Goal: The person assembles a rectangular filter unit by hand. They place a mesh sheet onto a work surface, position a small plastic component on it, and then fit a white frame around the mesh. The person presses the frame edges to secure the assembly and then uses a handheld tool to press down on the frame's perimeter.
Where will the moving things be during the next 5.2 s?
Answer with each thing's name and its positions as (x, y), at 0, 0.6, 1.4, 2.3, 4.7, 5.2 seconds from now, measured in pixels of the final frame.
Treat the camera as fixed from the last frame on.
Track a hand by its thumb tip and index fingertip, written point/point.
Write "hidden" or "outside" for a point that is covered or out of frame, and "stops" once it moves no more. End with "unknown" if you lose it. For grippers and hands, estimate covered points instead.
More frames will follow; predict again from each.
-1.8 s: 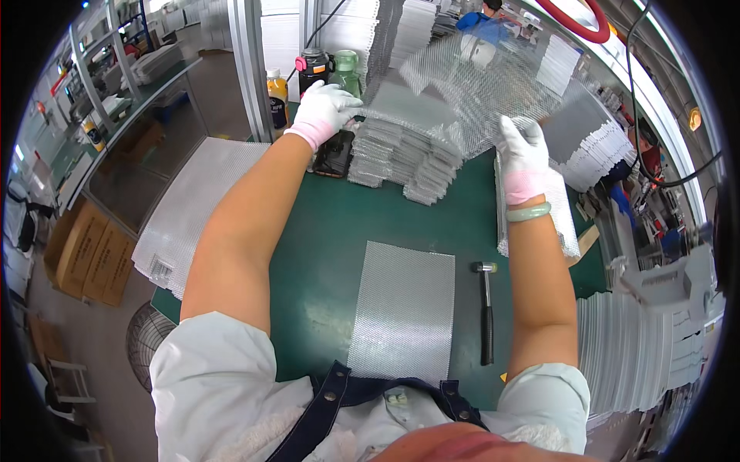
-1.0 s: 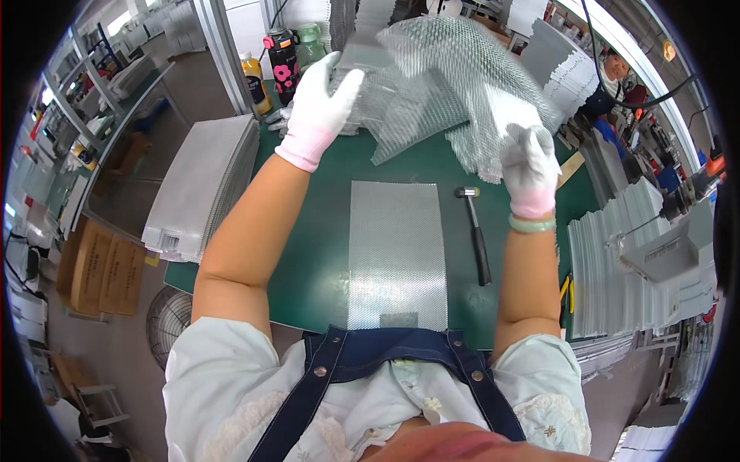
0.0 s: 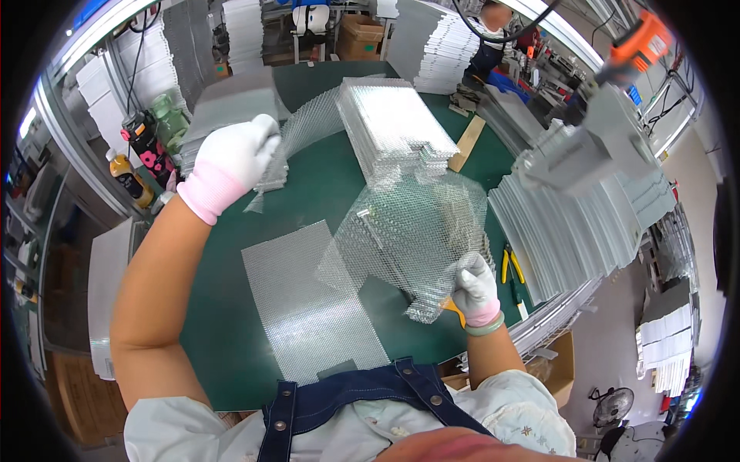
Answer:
notched metal mesh sheet: (407, 237) (397, 233) (390, 233) (307, 295) (299, 338) (297, 354)
notched metal mesh sheet: (303, 129) (318, 106) (236, 110) (236, 110) (236, 110) hidden
left hand: (273, 140)/(265, 131) (249, 125)/(248, 117) (176, 118)/(156, 122) (267, 367)/(268, 360) (240, 386)/(241, 377) (218, 372)/(226, 352)
right hand: (463, 273)/(460, 263) (446, 274)/(443, 264) (454, 274)/(446, 256) (383, 326)/(386, 320) (390, 372)/(396, 358) (399, 353)/(397, 348)

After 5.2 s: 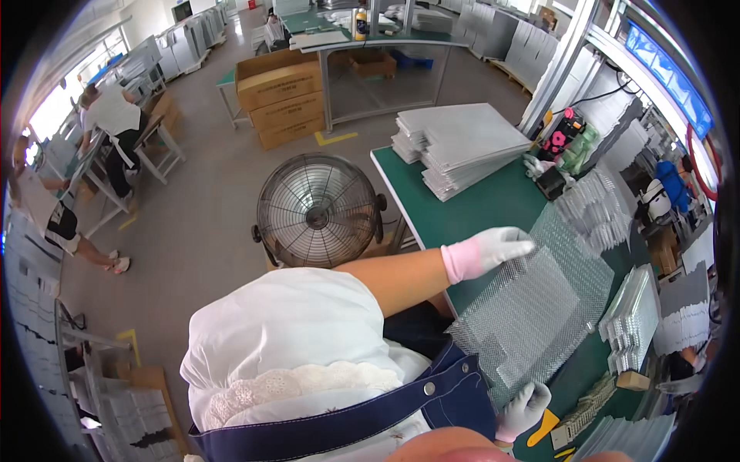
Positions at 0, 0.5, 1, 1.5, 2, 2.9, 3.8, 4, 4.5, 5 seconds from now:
notched metal mesh sheet: (536, 306) (531, 302) (534, 311) (527, 317) (516, 321) (509, 322) (515, 313) stops
left hand: (532, 247)/(530, 251) (538, 221)/(538, 231) (530, 224)/(533, 232) (513, 305)/(523, 262) (505, 305)/(513, 269) (497, 307)/(504, 274) (494, 304)/(505, 284) (500, 306)/(504, 291) (503, 316)/(517, 289) (510, 311)/(526, 280)
right hand: (530, 387)/(532, 384) (523, 383)/(526, 383) (519, 389)/(524, 388) (533, 353)/(543, 363) (525, 352)/(537, 364) (518, 353)/(528, 368) (519, 355)/(532, 367) (516, 355)/(534, 343) (541, 310)/(568, 305) (530, 314)/(556, 307)

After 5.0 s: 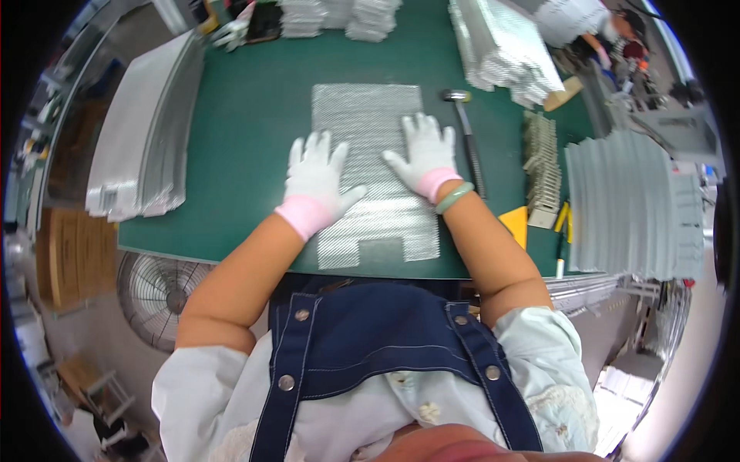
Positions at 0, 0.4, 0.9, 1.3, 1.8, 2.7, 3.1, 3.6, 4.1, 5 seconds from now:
shiny notched metal mesh sheet: (512, 40) (512, 40) (553, 16) (499, 77) (393, 186) (376, 177) (376, 181) (376, 186) (381, 178) (375, 227)
gray-green plastic latch: hidden hidden hidden hidden hidden hidden hidden (542, 222) (542, 222) (543, 265)
left hand: (360, 187)/(342, 141) (349, 186)/(341, 149) (343, 189)/(342, 153) (381, 129)/(374, 115) (340, 207)/(305, 175) (353, 199)/(310, 186) (354, 202)/(312, 190) (355, 220)/(334, 192) (339, 238)/(336, 205) (335, 286)/(325, 283)
right hand: (387, 156)/(409, 118) (546, 57)/(561, 64) (590, 49)/(597, 67) (535, 128)/(562, 115) (445, 229)/(458, 224) (420, 231)/(441, 224) (422, 227)/(440, 223) (416, 235)/(423, 214) (447, 235)/(453, 210) (549, 256)/(550, 243)

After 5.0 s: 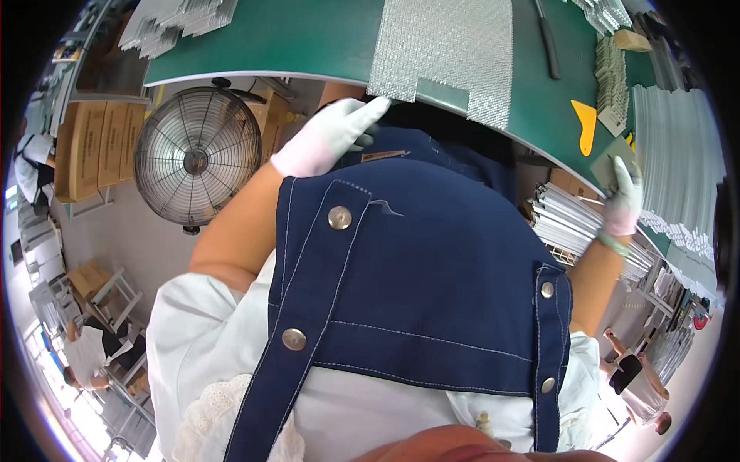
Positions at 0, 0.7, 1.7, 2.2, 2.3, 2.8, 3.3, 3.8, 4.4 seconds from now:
shiny notched metal mesh sheet: (446, 46) (443, 47) (444, 44) (447, 43) (453, 43) (455, 42) (458, 35) (458, 59) (460, 64)
gray-green plastic latch: (613, 164) (441, 118) (432, 111) (442, 105) (445, 108) (448, 96) (452, 98) (459, 127) (462, 120)
left hand: (388, 105)/(373, 118) (406, 90)/(409, 95) (407, 103)/(412, 115) (411, 102)/(405, 112) (405, 129)/(392, 131) (443, 69)/(468, 48) (459, 76)/(477, 46) (447, 98)/(473, 73) (449, 88)/(474, 69)
right hand: (619, 157)/(618, 149) (442, 126)/(436, 114) (477, 110)/(459, 107) (484, 110)/(465, 117) (490, 123)/(463, 135) (451, 97)/(430, 106) (459, 98)/(432, 111) (464, 123)/(442, 132) (465, 119)/(446, 120)

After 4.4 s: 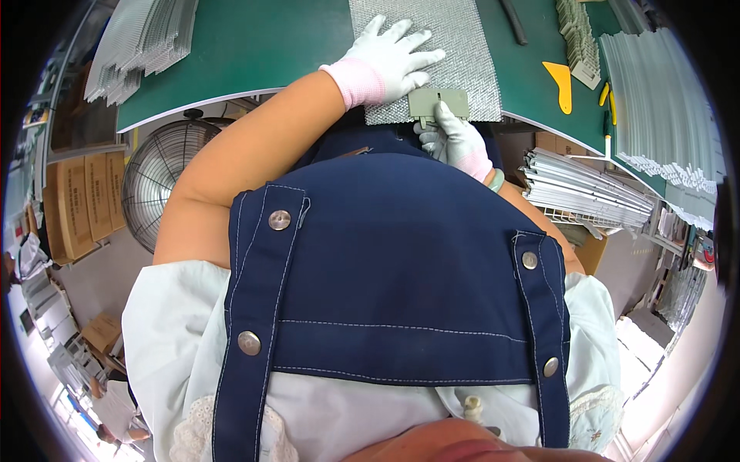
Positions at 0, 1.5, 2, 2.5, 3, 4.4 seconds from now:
shiny notched metal mesh sheet: (425, 49) (413, 12) stops
gray-green plastic latch: (438, 104) (410, 85) stops
white metal frame strip: hidden hidden hidden (575, 181) (502, 142) (407, 158)
left hand: (419, 74)/(440, 50) (391, 36)/outside (393, 12)/outside (463, 112)/(483, 61) unknown
right hand: (441, 102)/(423, 107) (565, 152)/(568, 150) (544, 180)/(543, 188) (555, 173)/(544, 161) (625, 199)/(633, 192) (471, 91)/(494, 71)

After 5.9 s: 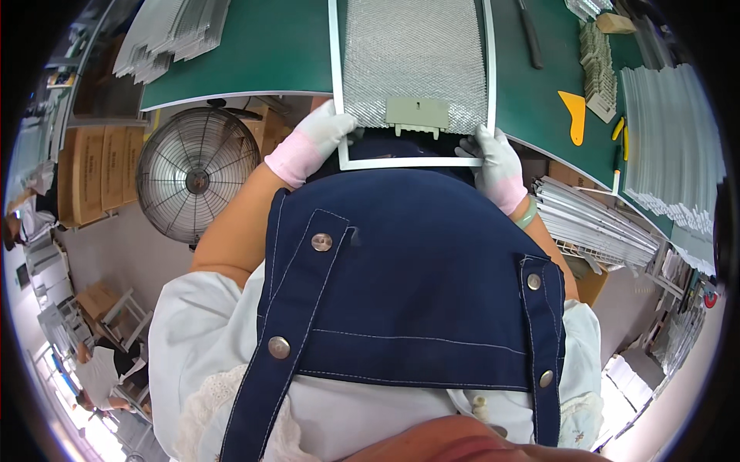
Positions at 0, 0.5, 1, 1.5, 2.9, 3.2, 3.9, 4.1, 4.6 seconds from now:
shiny notched metal mesh sheet: (415, 55) (415, 55) (415, 55) (415, 55) (420, 75) (419, 80) stops
gray-green plastic latch: (417, 113) (417, 113) (417, 113) (417, 113) (420, 128) (424, 129) (415, 134) stops
left hand: (357, 119)/(364, 112) (356, 102)/(358, 95) (357, 106)/(359, 100) (344, 101)/(352, 100) (356, 107)/(362, 104) (367, 151)/(374, 128) (378, 152)/(375, 107) (372, 122)/(371, 98) (364, 108)/(370, 101)
right hand: (479, 127)/(472, 126) (478, 130)/(473, 127) (479, 125)/(474, 124) (473, 125)/(466, 123) (471, 131)/(466, 129) (471, 125)/(463, 123) (466, 130)/(457, 129) (464, 130)/(457, 128) (477, 126)/(463, 128)

